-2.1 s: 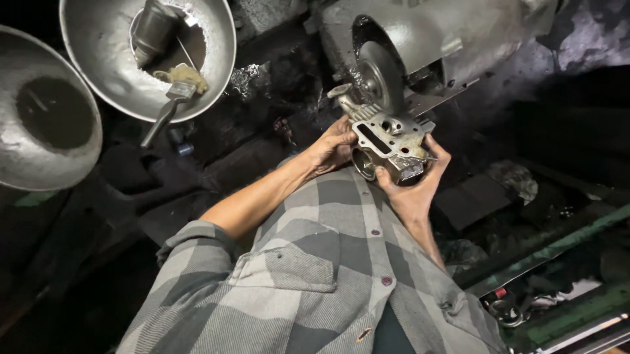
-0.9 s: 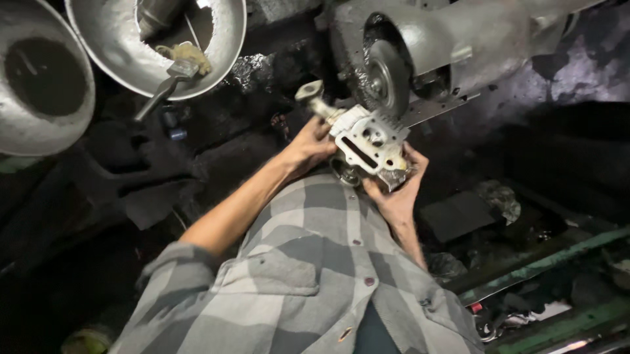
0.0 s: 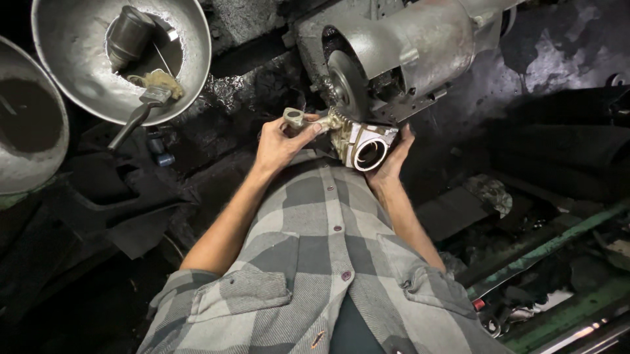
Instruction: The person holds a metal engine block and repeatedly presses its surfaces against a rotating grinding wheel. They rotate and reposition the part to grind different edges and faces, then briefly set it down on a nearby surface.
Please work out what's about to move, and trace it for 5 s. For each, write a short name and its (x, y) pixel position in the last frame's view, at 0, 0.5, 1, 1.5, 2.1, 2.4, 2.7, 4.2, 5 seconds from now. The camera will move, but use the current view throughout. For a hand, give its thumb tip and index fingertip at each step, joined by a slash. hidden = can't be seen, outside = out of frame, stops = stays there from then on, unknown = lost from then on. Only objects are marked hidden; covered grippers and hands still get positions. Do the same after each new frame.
finned metal engine block with curved pipe: (360, 144) (373, 149) (396, 150) (390, 142) (406, 147) (394, 162) (370, 138) (382, 132) (373, 156)
left hand: (318, 128)/(316, 118) (339, 151)/(337, 129) (325, 146)/(326, 128) (329, 114)/(330, 99) (342, 131)/(336, 110) (330, 150)/(332, 128) (326, 113)/(321, 90) (313, 128)/(319, 129) (312, 153)/(315, 156)
right hand: (409, 127)/(380, 117) (419, 135)/(384, 125) (435, 166)/(423, 130) (424, 143)/(416, 124) (457, 155)/(430, 126) (438, 164)/(415, 138) (397, 135)/(378, 130) (410, 108)/(394, 107) (404, 139)/(385, 126)

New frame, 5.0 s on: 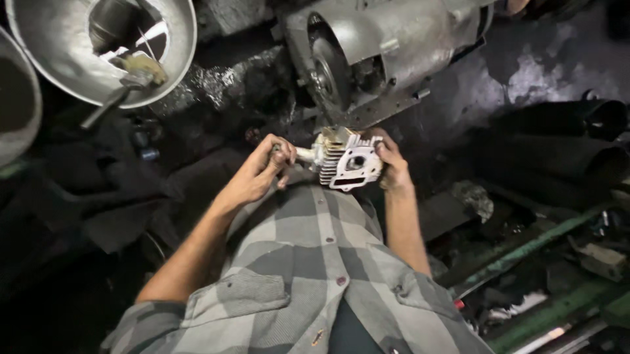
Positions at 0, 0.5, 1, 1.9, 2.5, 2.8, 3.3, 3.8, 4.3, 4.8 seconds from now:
finned metal engine block with curved pipe: (348, 160) (334, 141) (346, 148) (344, 135) (356, 141) (348, 138) (363, 151) (366, 179) (381, 142) (384, 130)
left hand: (283, 152)/(287, 155) (285, 110)/(294, 121) (293, 141)/(298, 146) (285, 99)/(291, 102) (294, 99)/(302, 100) (298, 80)/(312, 85) (299, 85)/(301, 96) (309, 153)/(322, 157) (340, 127)/(352, 129) (344, 121)/(363, 113)
right hand: (382, 144)/(364, 131) (365, 114)/(345, 109) (383, 127)/(366, 117) (377, 128)/(369, 115) (384, 139)/(390, 130) (377, 132)/(384, 127) (392, 165)/(398, 148) (418, 220)/(432, 165) (427, 148)/(411, 135) (433, 133)/(419, 117)

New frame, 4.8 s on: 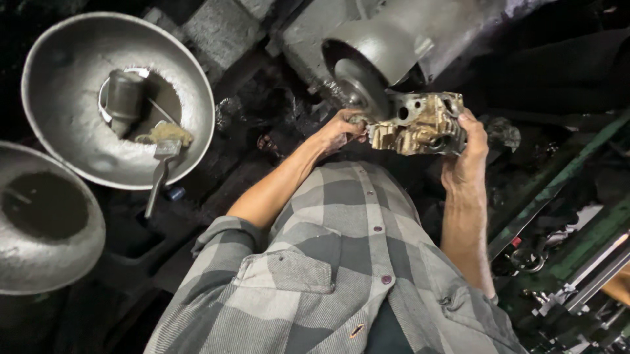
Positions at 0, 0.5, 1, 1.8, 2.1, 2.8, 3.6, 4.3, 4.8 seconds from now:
finned metal engine block with curved pipe: (415, 124) (394, 161) (397, 167) (395, 128) (394, 138) (396, 134) (390, 136) (381, 125) (377, 128)
left hand: (374, 126)/(388, 113) (343, 156)/(352, 145) (344, 154)/(355, 141) (356, 121)/(373, 118) (358, 131)/(363, 119) (361, 123)/(367, 110) (357, 132)/(358, 118) (347, 124)/(359, 117) (351, 133)/(366, 118)
right hand: (467, 117)/(446, 102) (445, 157)/(418, 140) (439, 160)/(416, 143) (438, 112)/(419, 110) (437, 133)/(419, 123) (444, 133)/(427, 125) (431, 125)/(412, 118) (420, 104)/(404, 100) (416, 102)/(403, 96)

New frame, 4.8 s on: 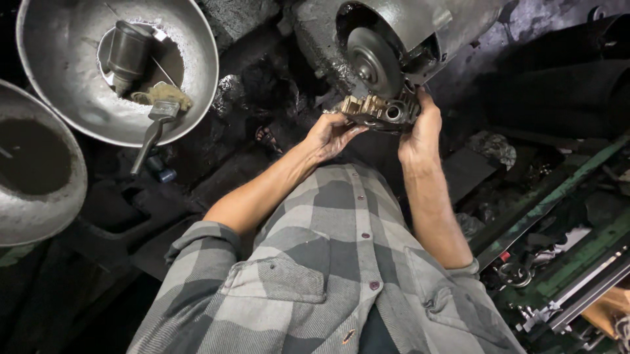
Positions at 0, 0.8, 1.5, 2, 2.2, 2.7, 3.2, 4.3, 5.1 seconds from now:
finned metal engine block with curved pipe: (380, 110) (378, 117) (363, 133) (349, 131) (356, 126) (386, 125) (421, 138) (387, 128) (384, 114)
left hand: (353, 111)/(370, 99) (351, 119)/(373, 104) (336, 133)/(350, 113) (332, 167)/(310, 145) (353, 158)/(332, 143) (390, 136)/(370, 126) (396, 163)/(387, 150) (364, 97)/(386, 109) (357, 81)/(390, 92)
right hand: (422, 87)/(410, 80) (420, 99)/(414, 96) (402, 121)/(389, 115) (373, 114)/(343, 113) (367, 105)/(337, 107) (406, 99)/(363, 107) (447, 121)/(414, 109) (427, 114)/(430, 109) (423, 93)/(425, 89)

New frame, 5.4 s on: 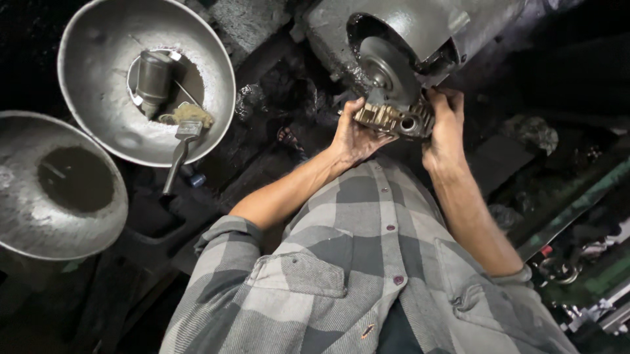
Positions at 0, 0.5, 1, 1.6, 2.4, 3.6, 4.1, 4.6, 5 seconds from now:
finned metal engine block with curved pipe: (395, 117) (390, 139) (379, 158) (404, 119) (413, 117) (392, 139) (411, 119) (457, 121) (397, 139)
left hand: (364, 90)/(399, 97) (359, 126)/(372, 119) (362, 188)/(359, 127) (402, 146)/(380, 116) (409, 123)/(388, 115) (392, 141)/(357, 147) (393, 116)/(396, 131) (459, 157)/(409, 122) (379, 189)/(375, 158)
right hand: (434, 92)/(434, 89) (431, 132)/(422, 121) (419, 147)/(408, 130) (421, 147)/(421, 97) (424, 112)/(419, 85) (408, 125)/(397, 108) (427, 99)/(422, 79) (481, 136)/(475, 98) (415, 119)/(393, 102)

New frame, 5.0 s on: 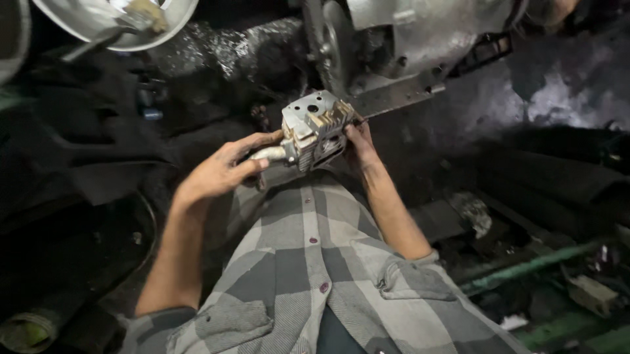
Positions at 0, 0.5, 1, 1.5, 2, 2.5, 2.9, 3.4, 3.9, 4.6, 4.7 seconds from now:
finned metal engine block with curved pipe: (317, 131) (309, 114) (312, 115) (316, 112) (313, 112) (312, 122) (325, 118) (325, 117) (328, 120) (344, 130) (352, 129)
left hand: (270, 161)/(283, 132) (270, 118)/(278, 106) (268, 125)/(281, 105) (260, 121)/(282, 103) (255, 108)/(277, 95) (251, 129)/(262, 110) (263, 100)/(263, 110) (265, 96)/(267, 108) (269, 96)/(267, 110) (285, 104)/(280, 115) (280, 119)/(284, 114)
right hand: (344, 122)/(338, 104) (348, 94)/(313, 82) (352, 100)/(316, 89) (354, 102)/(335, 95) (345, 95)/(328, 96) (336, 134)/(341, 109) (355, 115)/(351, 109) (358, 112)/(351, 106) (358, 115)/(350, 109) (377, 138)/(376, 119) (375, 157)/(381, 129)

